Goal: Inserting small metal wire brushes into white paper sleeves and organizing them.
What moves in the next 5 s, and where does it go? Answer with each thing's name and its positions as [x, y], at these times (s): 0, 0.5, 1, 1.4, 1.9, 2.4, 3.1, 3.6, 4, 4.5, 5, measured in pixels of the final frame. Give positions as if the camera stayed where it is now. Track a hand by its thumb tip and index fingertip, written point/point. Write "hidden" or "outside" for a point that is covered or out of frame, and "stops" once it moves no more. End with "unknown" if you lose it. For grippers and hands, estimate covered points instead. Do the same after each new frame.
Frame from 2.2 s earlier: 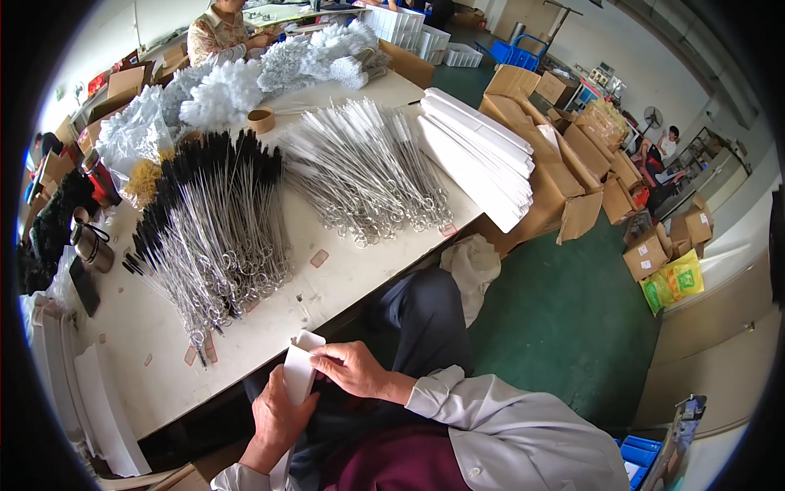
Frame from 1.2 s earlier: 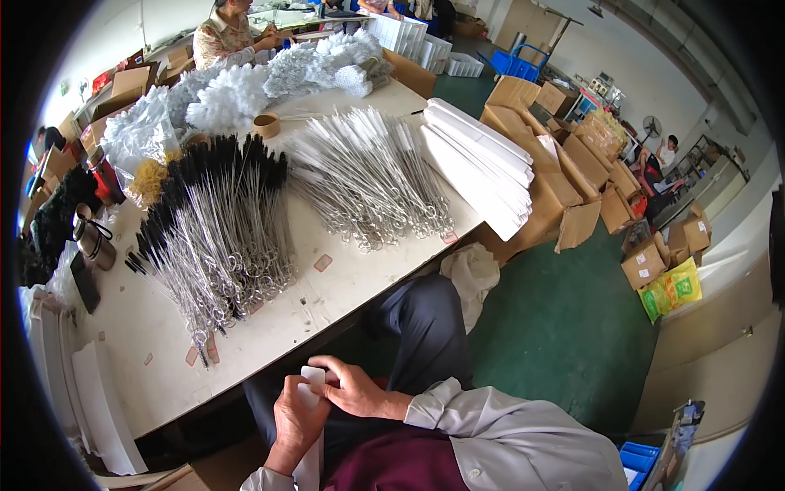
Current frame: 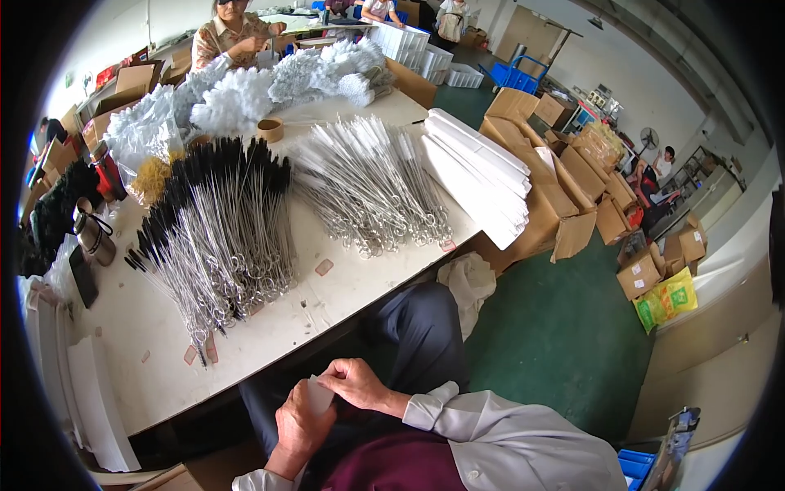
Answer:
white paper sleeve box: [315, 405] [320, 396] [320, 398] [324, 401] [318, 399] [311, 400] [161, 394] [152, 373] stops
bunch of black-bristled wire brushes: hidden hidden hidden hidden hidden hidden hidden hidden hidden [186, 289] [195, 274]
left hand: [332, 405]/[311, 386] [332, 405]/[313, 375] [336, 404]/[312, 376] [336, 406]/[312, 377] [337, 402]/[310, 378] [331, 409]/[301, 382] [159, 359]/[141, 366] [212, 338]/[195, 322] [219, 335]/[202, 326] [211, 303]/[208, 308] [226, 319]/[220, 321]
right hand: [318, 380]/[321, 382] [326, 372]/[331, 378] [324, 374]/[330, 378] [324, 380]/[331, 381] [322, 399]/[314, 375] [321, 391]/[313, 370] [316, 316]/[314, 310] [317, 308]/[317, 305] [318, 310]/[317, 306] [317, 312]/[317, 308] [196, 255]/[184, 278]

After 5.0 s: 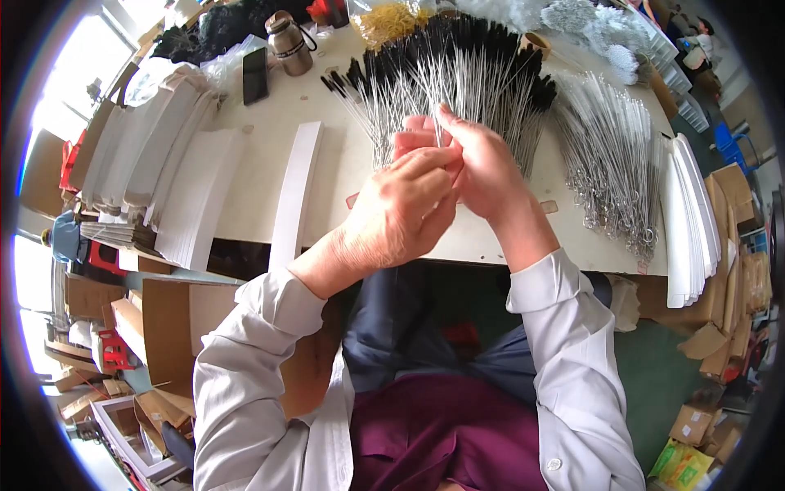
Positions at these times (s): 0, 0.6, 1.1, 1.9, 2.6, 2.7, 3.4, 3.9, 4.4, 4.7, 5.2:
bunch of black-bristled wire brushes: [438, 126] [540, 170] [620, 221] [618, 216] [615, 214] [615, 215] [605, 212] [601, 206] [615, 207] [612, 212] [609, 206]
bunch of white-bristled wire brushes: hidden hidden hidden hidden hidden [567, 136] [567, 143] [556, 133] [548, 158] [539, 173] [546, 162]
left hand: [448, 192]/[442, 190] [474, 288]/[494, 265] [547, 207]/[545, 198] [553, 172]/[549, 170] [568, 174]/[568, 158] [569, 174]/[569, 161] [558, 178]/[556, 177] [549, 167]/[548, 166] [548, 194]/[544, 185] [533, 208]/[532, 204] [545, 200]/[536, 196]
right hand: [447, 108]/[414, 122] [537, 174]/[513, 171] [608, 227]/[590, 223] [603, 227]/[583, 226] [598, 227]/[579, 226] [599, 227]/[580, 226] [590, 225]/[574, 222] [587, 220]/[571, 217] [596, 228]/[582, 225] [598, 224]/[579, 225] [597, 220]/[579, 220]

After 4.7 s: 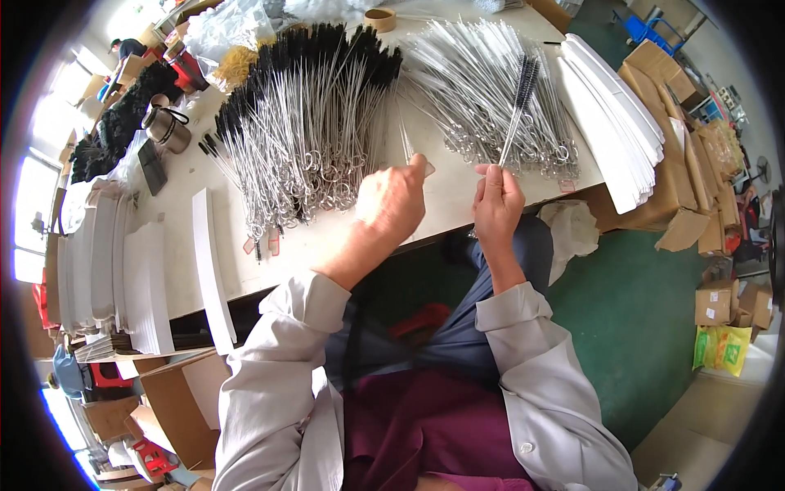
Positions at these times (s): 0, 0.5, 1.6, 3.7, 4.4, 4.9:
bunch of black-bristled wire brushes: [507, 147] [500, 143] [416, 93] [348, 227] [359, 244] [363, 266]
bunch of white-bristled wire brushes: [406, 145] [405, 132] [453, 118] [344, 231] [358, 246] [362, 268]
left hand: [414, 181]/[412, 178] [420, 168]/[409, 169] [473, 192]/[474, 185] [260, 145]/[261, 150] [240, 266]/[209, 266] [233, 278]/[210, 289]
right hand: [494, 166]/[476, 175] [490, 162]/[474, 170] [399, 110]/[384, 112] [375, 252]/[358, 270] [378, 268]/[377, 287] [377, 280]/[381, 302]

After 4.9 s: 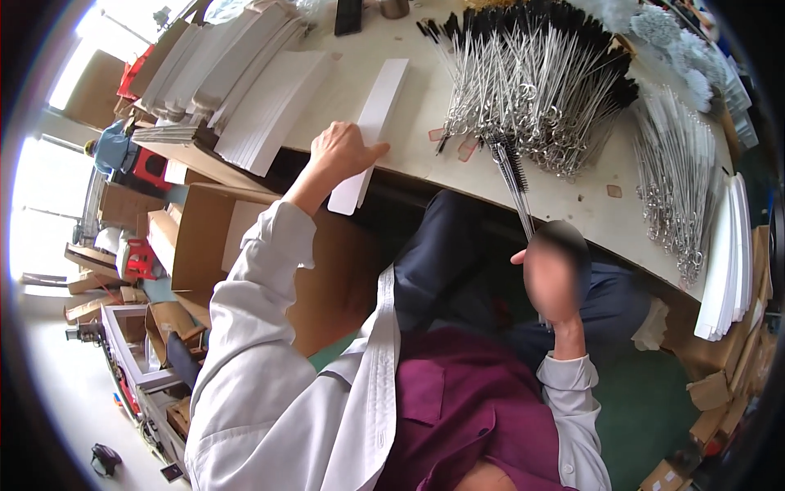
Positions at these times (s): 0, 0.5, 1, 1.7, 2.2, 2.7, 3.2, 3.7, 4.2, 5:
white paper sleeve box: [369, 133] [384, 111] [395, 112] [406, 120] [392, 142] [420, 157] [463, 223] [495, 254] [494, 263] [495, 265]
bunch of black-bristled wire brushes: [527, 226] [466, 243] [469, 249] [472, 240] [473, 221] [479, 208] [506, 227] [533, 248] [525, 251] [515, 251]
bunch of white-bristled wire brushes: [525, 227] [464, 245] [467, 250] [473, 244] [477, 227] [482, 214] [509, 234] [534, 254] [526, 259] [523, 262]
left hand: [383, 152]/[347, 147] [370, 96]/[405, 105] [409, 120]/[419, 111] [434, 134]/[447, 134] [411, 139]/[424, 141] [448, 166]/[469, 169] [489, 269]/[516, 217] [493, 270]/[511, 229] [486, 277]/[498, 240] [493, 284]/[502, 242]
right hand: [534, 245]/[516, 266] [488, 272]/[476, 295] [485, 275]/[476, 297] [486, 257]/[476, 287] [509, 242]/[501, 252] [502, 209]/[503, 218] [528, 225]/[536, 241] [558, 235]/[544, 240] [543, 247]/[549, 239] [542, 256]/[551, 240]

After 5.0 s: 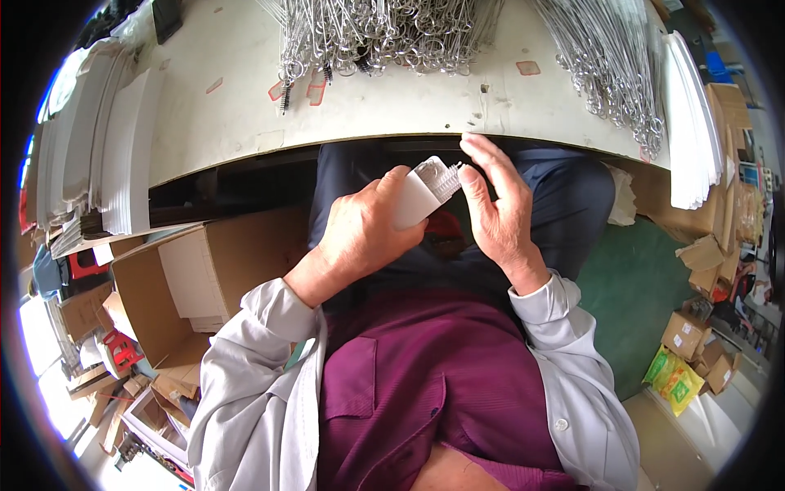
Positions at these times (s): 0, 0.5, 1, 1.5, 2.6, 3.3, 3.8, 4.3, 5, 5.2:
white paper sleeve box: [407, 204] [409, 206] [411, 214] [414, 223] [406, 221] [346, 244] [132, 146] [141, 151] stops
left hand: [416, 223]/[407, 172] [423, 223]/[411, 171] [431, 227]/[419, 181] [431, 232]/[410, 192] [424, 231]/[406, 194] [349, 245]/[341, 228] [132, 155]/[120, 146] [214, 129]/[201, 102] [283, 131]/[275, 102] [292, 130]/[284, 100]
right hand: [459, 173]/[464, 149] [427, 206]/[433, 170] [444, 203]/[430, 187] [427, 211]/[425, 203] [414, 226]/[416, 194] [437, 175]/[433, 151] [538, 110]/[541, 103] [667, 178]/[685, 163] [684, 183]/[699, 169] [691, 189]/[707, 177]

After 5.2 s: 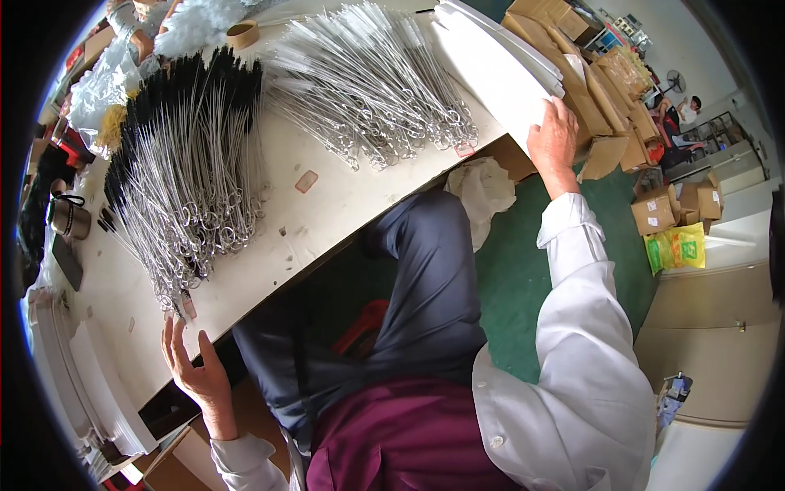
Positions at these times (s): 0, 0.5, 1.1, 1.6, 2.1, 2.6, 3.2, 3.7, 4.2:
flat white paper sleeve: [494, 83] [297, 146] [236, 321] [248, 327] [246, 321] [249, 326] [236, 319] [223, 301] [193, 284]
left hand: [195, 337]/[176, 321] [261, 321]/[233, 286] [281, 307]/[256, 265] [291, 303]/[273, 279] [293, 302]/[273, 287] [297, 300]/[289, 295] [268, 315]/[258, 308] [243, 310]/[233, 305] [222, 300]/[197, 290]
right hand: [539, 124]/[545, 100] [426, 186]/[416, 138] [318, 282]/[301, 248] [323, 274]/[320, 253] [324, 257]/[318, 253] [317, 284]/[287, 251] [301, 282]/[264, 256] [279, 280]/[241, 257] [243, 265]/[211, 251]

